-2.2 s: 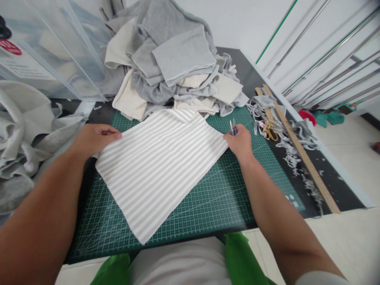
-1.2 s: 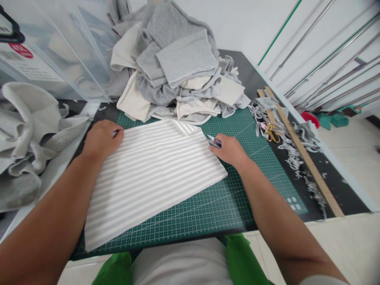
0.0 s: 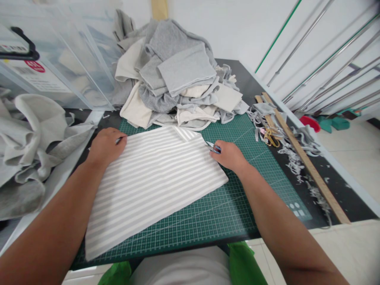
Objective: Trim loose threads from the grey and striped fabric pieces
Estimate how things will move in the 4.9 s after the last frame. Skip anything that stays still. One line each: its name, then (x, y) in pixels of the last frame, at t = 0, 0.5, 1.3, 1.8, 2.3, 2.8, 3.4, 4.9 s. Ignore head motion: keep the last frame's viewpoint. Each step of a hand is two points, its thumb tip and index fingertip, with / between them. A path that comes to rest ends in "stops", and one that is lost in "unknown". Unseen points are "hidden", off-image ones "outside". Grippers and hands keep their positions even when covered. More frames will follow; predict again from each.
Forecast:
grey and white striped fabric piece: (152, 181) (152, 182) (147, 181) (146, 181) (150, 186) (150, 187) (155, 191) (161, 186)
blue thread snips: (214, 147) (214, 148) (214, 148) (218, 144) (215, 145) (213, 156) hidden (194, 130)
left hand: (125, 138)/(126, 138) (126, 138)/(126, 138) (126, 138)/(125, 138) (127, 138)/(125, 139) (130, 140)/(129, 140) (131, 141)/(132, 141) (164, 153)/(166, 145) (204, 159)/(203, 149)
right hand: (212, 152)/(217, 153) (212, 152)/(217, 153) (216, 154)/(216, 153) (219, 151)/(220, 151) (214, 150)/(220, 151) (217, 163)/(218, 162) (199, 163)/(198, 163) (193, 132)/(190, 127)

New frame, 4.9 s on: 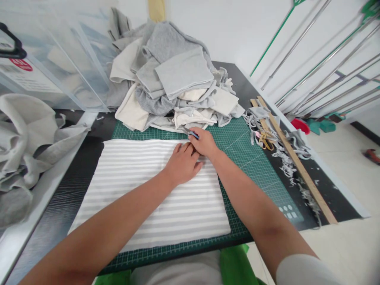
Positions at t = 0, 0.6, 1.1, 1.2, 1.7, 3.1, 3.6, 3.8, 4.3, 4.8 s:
left hand: (202, 163)/(201, 152) (193, 166)/(195, 153) unknown
right hand: (191, 136)/(188, 131) (188, 141)/(188, 142) (189, 137)/(191, 141) (189, 137)/(191, 141) (187, 138)/(191, 141) (184, 140)/(191, 144) stops

